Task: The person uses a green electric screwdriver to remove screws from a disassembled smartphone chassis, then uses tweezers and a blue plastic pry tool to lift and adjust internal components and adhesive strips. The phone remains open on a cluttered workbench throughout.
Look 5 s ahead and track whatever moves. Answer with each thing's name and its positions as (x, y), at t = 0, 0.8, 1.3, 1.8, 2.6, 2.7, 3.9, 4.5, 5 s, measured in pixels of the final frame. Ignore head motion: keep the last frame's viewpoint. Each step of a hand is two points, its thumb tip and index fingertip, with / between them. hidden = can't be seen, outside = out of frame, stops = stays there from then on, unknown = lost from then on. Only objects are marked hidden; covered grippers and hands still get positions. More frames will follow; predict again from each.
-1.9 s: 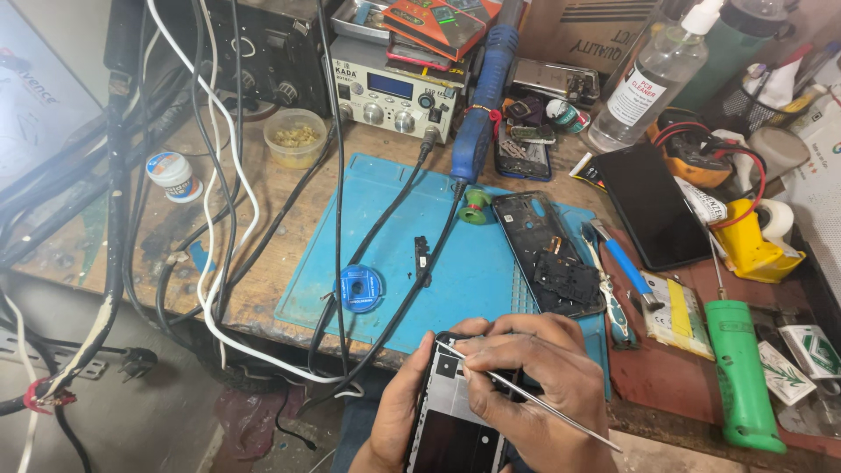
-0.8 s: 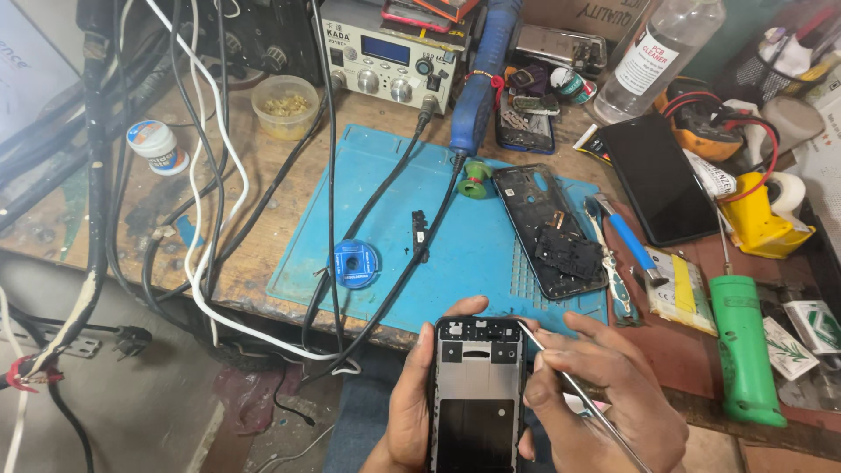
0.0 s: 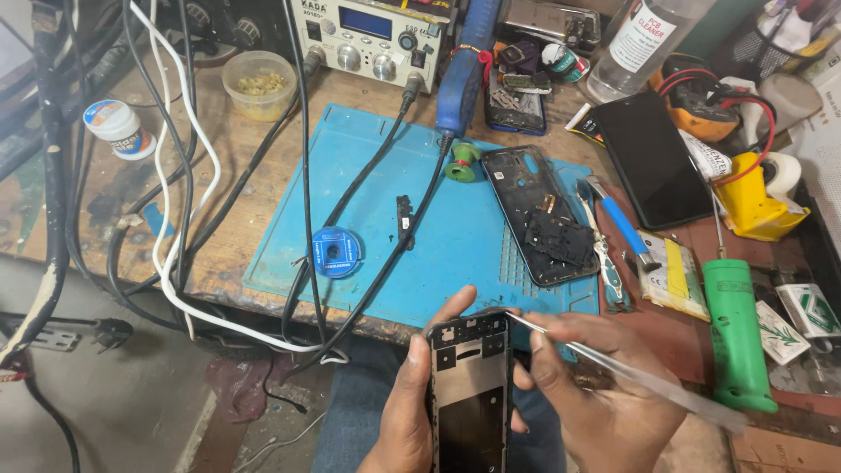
black and silver phone chassis: (470, 405) (433, 409) (434, 408) (433, 410) (421, 412) (428, 414) (430, 413) stops
metal tweezers: (623, 371) (570, 361) (566, 387) (562, 389) (555, 370) (562, 373) (558, 417) (564, 390) (536, 361)
left hand: (411, 332)/(469, 292) (379, 337)/(430, 307) (380, 339)/(429, 313) (379, 338)/(427, 311) (374, 333)/(438, 318) (378, 343)/(437, 322) (373, 340)/(433, 311) (371, 340)/(433, 309) (369, 330)/(433, 318)
right hand: (539, 345)/(562, 324) (494, 354)/(510, 337) (491, 366)/(507, 348) (489, 367)/(502, 352) (478, 346)/(492, 332) (492, 354)/(505, 341) (492, 392)/(508, 379) (498, 362)/(511, 344) (473, 345)/(486, 330)

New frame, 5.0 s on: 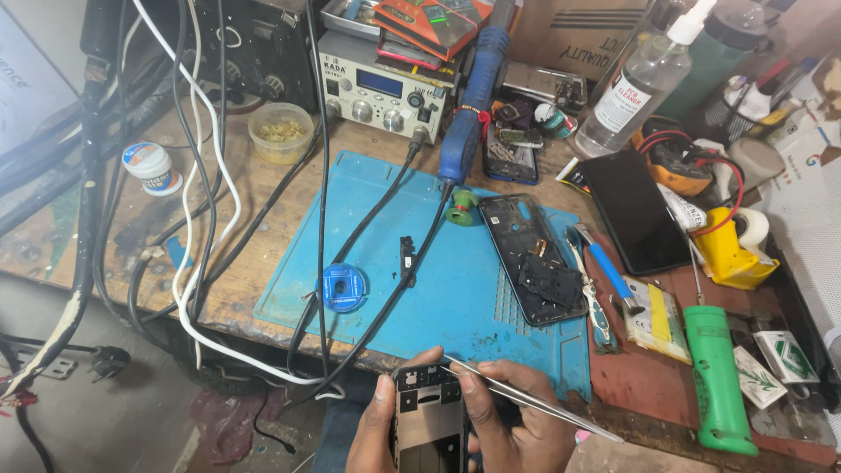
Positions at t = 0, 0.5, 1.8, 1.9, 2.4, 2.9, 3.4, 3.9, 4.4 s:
black and silver phone chassis: (430, 443) (430, 443) (431, 454) (433, 457) (425, 449) (428, 448) (422, 443) (424, 436) (428, 424)
metal tweezers: (532, 398) (530, 400) (558, 391) (560, 394) (546, 381) (551, 398) (518, 384) (547, 386) (552, 378)
left hand: (373, 362)/(434, 353) (373, 372)/(433, 353) (382, 373)/(439, 355) (382, 378)/(437, 354) (382, 368)/(439, 348) (381, 369)/(436, 348) (377, 362)/(436, 346) (374, 364)/(436, 343) (386, 373)/(436, 339)
right hand: (472, 380)/(485, 366) (470, 382)/(485, 373) (486, 373)/(499, 363) (488, 378)/(504, 370) (477, 365)/(492, 353) (481, 375)/(499, 367) (446, 370)/(466, 359) (479, 364)/(496, 359) (487, 362)/(507, 350)

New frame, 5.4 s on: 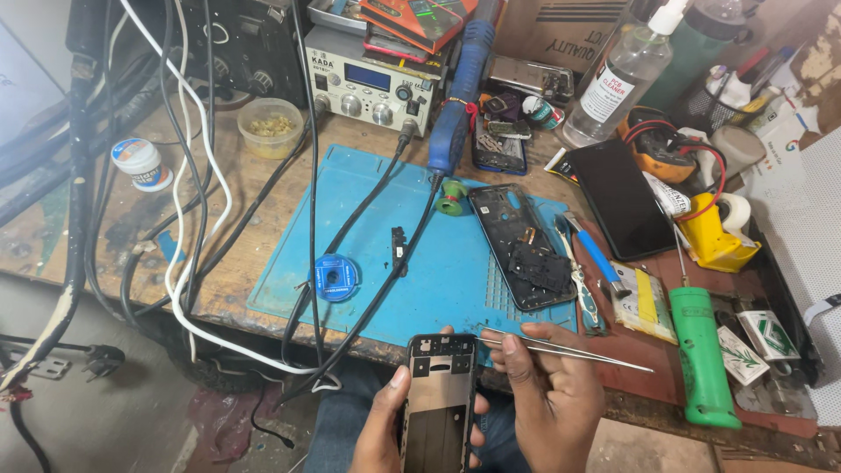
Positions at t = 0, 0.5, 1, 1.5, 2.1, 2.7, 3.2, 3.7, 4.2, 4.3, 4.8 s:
black and silver phone chassis: (438, 418) (438, 419) (447, 427) (448, 428) (446, 427) (438, 423) (419, 423) (417, 422) (422, 412) stops
metal tweezers: (566, 351) (566, 356) (572, 368) (568, 378) (565, 405) (537, 372) (491, 370) (473, 411) (504, 341) (538, 334) (471, 330)
left hand: (396, 370)/(447, 344) (396, 372)/(453, 353) (403, 383)/(445, 348) (404, 383)/(450, 349) (402, 375)/(465, 365) (403, 364)/(475, 394) (379, 362)/(450, 359) (375, 366)/(428, 358) (379, 360)/(458, 380) (373, 367)/(440, 352) (379, 363)/(447, 371)
right hand: (513, 346)/(527, 330) (512, 345)/(526, 334) (510, 358)/(531, 350) (507, 360)/(526, 353) (502, 378)/(525, 368) (466, 348)/(489, 338) (416, 364)/(432, 350) (401, 393)/(421, 378) (444, 334)/(461, 321) (470, 333)/(487, 318) (405, 340)/(422, 324)

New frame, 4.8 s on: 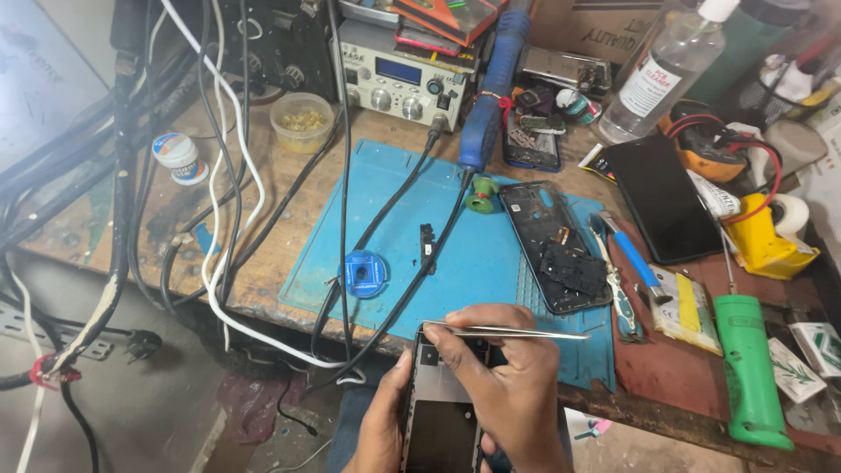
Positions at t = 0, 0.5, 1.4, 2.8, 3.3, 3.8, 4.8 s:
black and silver phone chassis: (444, 410) (445, 415) (447, 414) (445, 413) (480, 376) (486, 352) (482, 347)
metal tweezers: (505, 331) (532, 362) (523, 370) (511, 359) (554, 361) (494, 442) (494, 468)
left hand: (406, 357)/(475, 370) (409, 345)/(488, 358) (409, 344)/(485, 360) (412, 333)/(495, 371) (462, 286)/(526, 320) (453, 270)/(507, 286) (444, 265)/(507, 282)
right hand: (435, 337)/(454, 322) (494, 351)/(488, 334) (473, 356)/(479, 338) (454, 350)/(460, 331) (503, 333)/(512, 310) (460, 429)/(462, 413) (451, 448)/(449, 448)

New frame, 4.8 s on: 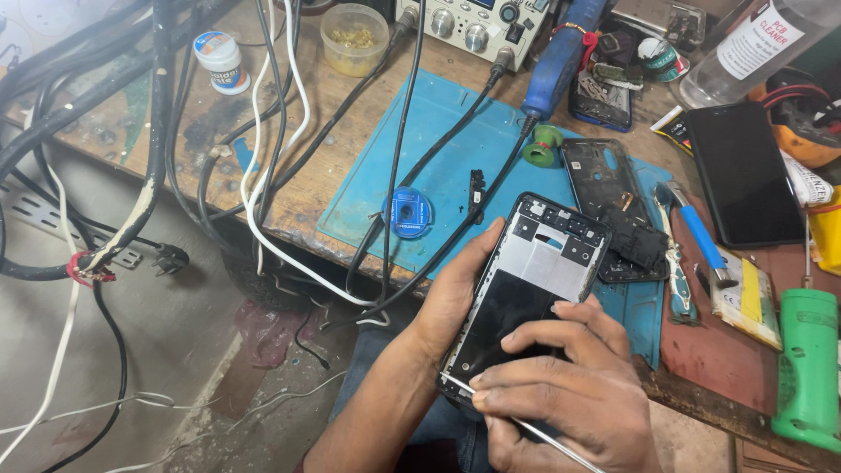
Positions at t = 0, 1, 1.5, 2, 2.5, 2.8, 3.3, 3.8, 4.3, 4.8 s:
black and silver phone chassis: (523, 307) (511, 334) (513, 337) (493, 381) stops
metal tweezers: (534, 431) (596, 310) (662, 345) (632, 362) (642, 366) (645, 368) (645, 364) (662, 348) (661, 340) (662, 350)
left hand: (493, 216)/(561, 242) (476, 247)/(567, 284) (458, 260)/(558, 272) (453, 320)/(503, 297) (453, 318)/(504, 295) (454, 317)/(506, 295) (453, 317)/(505, 295) stops
right hand: (486, 404)/(487, 404) (534, 279)/(557, 250) (611, 312)/(629, 291) (589, 333)/(614, 318) (583, 334)/(616, 320) (584, 333)/(616, 320) (582, 329)/(616, 317) (576, 329)/(617, 315) (575, 324)/(610, 311) (578, 324)/(617, 312)

